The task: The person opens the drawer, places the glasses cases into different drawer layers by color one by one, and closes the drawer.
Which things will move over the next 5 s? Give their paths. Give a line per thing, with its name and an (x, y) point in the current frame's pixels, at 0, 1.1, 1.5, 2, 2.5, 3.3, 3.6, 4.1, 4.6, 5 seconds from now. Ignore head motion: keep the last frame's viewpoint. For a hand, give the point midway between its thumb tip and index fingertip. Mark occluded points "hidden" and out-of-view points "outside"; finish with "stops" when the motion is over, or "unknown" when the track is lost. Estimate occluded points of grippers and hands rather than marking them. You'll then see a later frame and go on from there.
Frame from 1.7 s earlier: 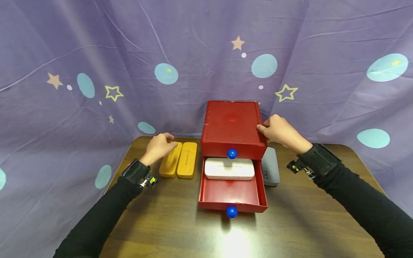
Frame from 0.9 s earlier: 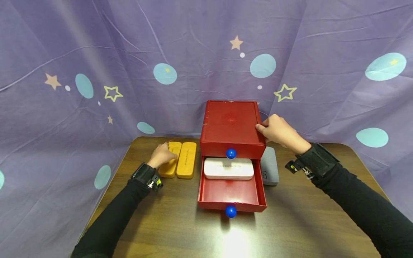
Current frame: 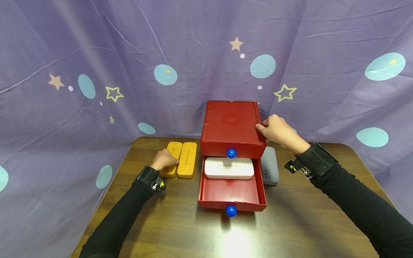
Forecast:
yellow glasses case: (171, 159) (169, 158) (167, 159) (163, 159) (164, 153) (180, 139) (201, 151) (222, 165) (231, 179) (231, 180)
left hand: (176, 160) (171, 162) (169, 163) (169, 163) (167, 154) (185, 142) (206, 155) (228, 169) (235, 182) (234, 185)

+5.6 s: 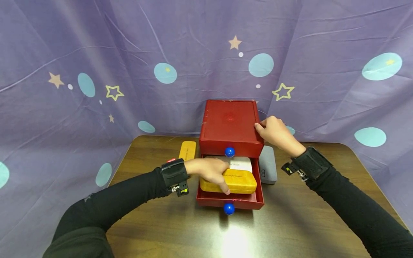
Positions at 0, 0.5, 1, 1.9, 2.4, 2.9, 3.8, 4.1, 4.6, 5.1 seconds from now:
left hand: (232, 185) (230, 188) (230, 191) (231, 183) (230, 185) (232, 179) (247, 207) (247, 219) (240, 230) (236, 224)

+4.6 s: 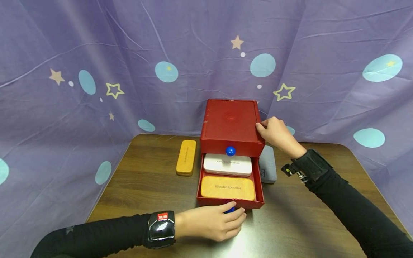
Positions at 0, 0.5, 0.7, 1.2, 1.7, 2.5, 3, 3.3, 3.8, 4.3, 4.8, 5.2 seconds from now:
yellow glasses case: (228, 188) (228, 188) (228, 188) (228, 188) (228, 188) (227, 174) (227, 161) (228, 160) hidden hidden hidden hidden
red drawer with blue knob: (230, 200) (230, 200) (230, 200) (230, 200) (231, 198) (230, 185) (229, 169) (230, 168) (229, 162) stops
left hand: (240, 230) (236, 224) (235, 223) (234, 222) (234, 218) (234, 199) (235, 180) (235, 178) (235, 173) (234, 171) (235, 171) (237, 182)

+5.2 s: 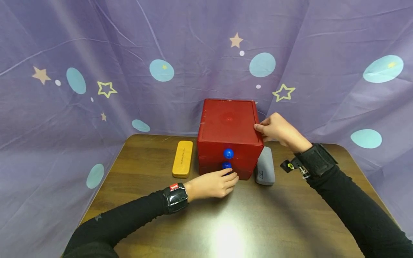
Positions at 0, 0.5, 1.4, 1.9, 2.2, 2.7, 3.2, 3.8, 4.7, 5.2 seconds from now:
red drawer with blue knob: (240, 175) (240, 175) (229, 174) (228, 175) (226, 178) (225, 187) (225, 196) stops
left hand: (236, 185) (233, 188) (231, 183) (231, 184) (231, 194) (230, 209) (229, 225) (233, 229) (212, 144) (193, 131)

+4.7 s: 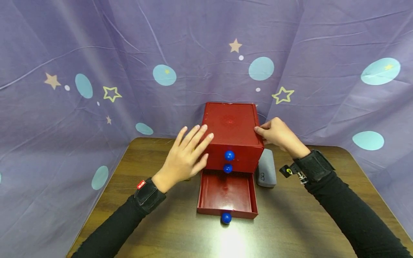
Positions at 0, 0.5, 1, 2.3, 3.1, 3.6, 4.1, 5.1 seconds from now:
yellow glasses case: (185, 161) (185, 161) (185, 161) (185, 159) (184, 159) (183, 161) (180, 160) (180, 148)
left hand: (213, 145) (194, 133) (192, 148) (189, 164) (187, 166) (186, 167) (183, 167) (184, 154)

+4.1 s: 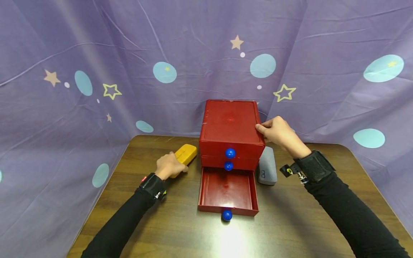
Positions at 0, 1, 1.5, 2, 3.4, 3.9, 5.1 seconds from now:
yellow glasses case: (181, 158) (181, 146) (183, 140) (184, 137) (211, 163) (217, 170) (225, 186)
left hand: (183, 165) (185, 152) (188, 145) (189, 141) (209, 163) (214, 170) (223, 186)

